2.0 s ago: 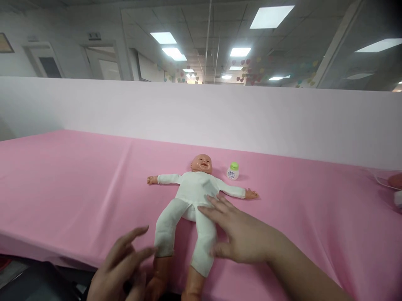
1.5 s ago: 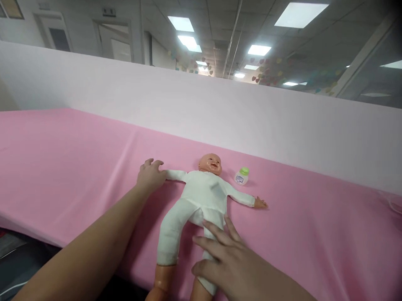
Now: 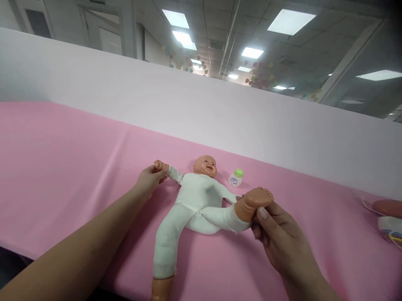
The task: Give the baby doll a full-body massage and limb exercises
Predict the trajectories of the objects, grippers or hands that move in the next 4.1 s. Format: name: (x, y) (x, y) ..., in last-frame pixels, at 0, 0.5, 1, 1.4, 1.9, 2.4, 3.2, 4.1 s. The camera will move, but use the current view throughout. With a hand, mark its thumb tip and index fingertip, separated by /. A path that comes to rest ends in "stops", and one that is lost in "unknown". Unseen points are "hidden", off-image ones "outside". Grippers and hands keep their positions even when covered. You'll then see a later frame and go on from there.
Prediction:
left hand: (170, 169)/(165, 172) (172, 169)/(169, 172) (182, 173)/(181, 171) (195, 197)/(201, 183) (188, 180)/(188, 173) (173, 167)/(173, 169) (192, 194)/(195, 181) unknown
right hand: (256, 208)/(244, 202) (228, 295)/(237, 248) (224, 280)/(228, 246) (211, 212)/(211, 201) (220, 264)/(222, 239) outside (203, 231)/(206, 217) outside/(212, 299)

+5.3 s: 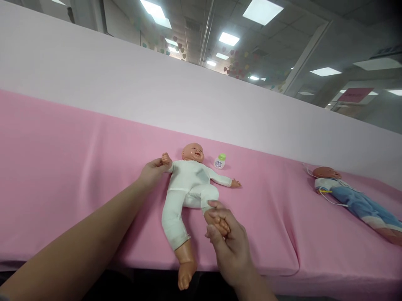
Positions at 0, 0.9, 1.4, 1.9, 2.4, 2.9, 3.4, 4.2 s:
right hand: (211, 226)/(209, 219) (207, 240)/(209, 227) (200, 183)/(202, 182) (210, 232)/(210, 222) (207, 256)/(207, 240) (199, 194)/(199, 190) (203, 235)/(204, 223) (209, 232)/(211, 220)

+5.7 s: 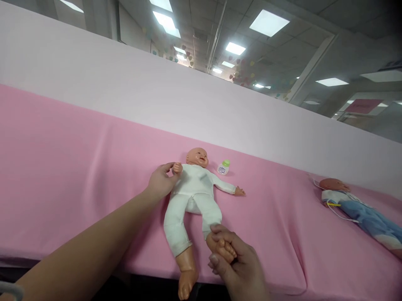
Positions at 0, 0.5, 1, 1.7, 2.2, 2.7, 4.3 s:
right hand: (210, 256)/(211, 242) (201, 212)/(202, 205) (210, 270)/(209, 251) (212, 223)/(212, 215) (210, 217)/(210, 211) (211, 280)/(211, 258) unknown

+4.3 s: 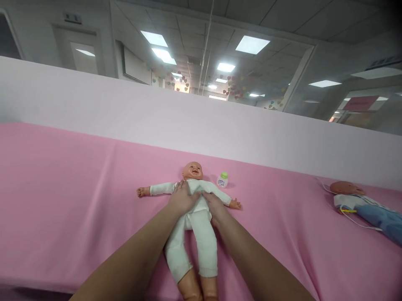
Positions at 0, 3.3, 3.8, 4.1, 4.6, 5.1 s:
baby doll in white outfit: (195, 206) (187, 209) (194, 211) (191, 210) (191, 208) (194, 210)

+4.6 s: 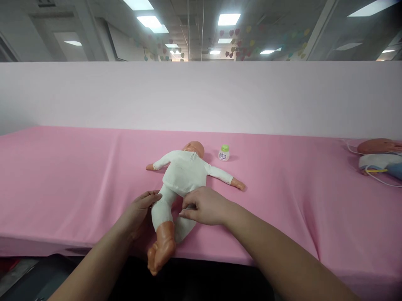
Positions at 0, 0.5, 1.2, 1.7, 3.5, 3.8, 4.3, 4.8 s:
baby doll in white outfit: (184, 181) (187, 183) (186, 182) (183, 177) (186, 186) (187, 186) (188, 185) (188, 189)
left hand: (164, 195)/(165, 196) (169, 200)/(165, 199) (182, 208)/(191, 196) (183, 196)/(189, 181) (183, 176)/(187, 173) (186, 178)/(191, 167) (186, 170)/(188, 161) (187, 177)/(190, 173)
right hand: (182, 216)/(185, 218) (194, 220)/(195, 219) (192, 216)/(185, 192) (187, 197)/(186, 181) (188, 186)/(191, 171) (186, 186)/(193, 165) (189, 179)/(196, 162) (187, 181)/(192, 170)

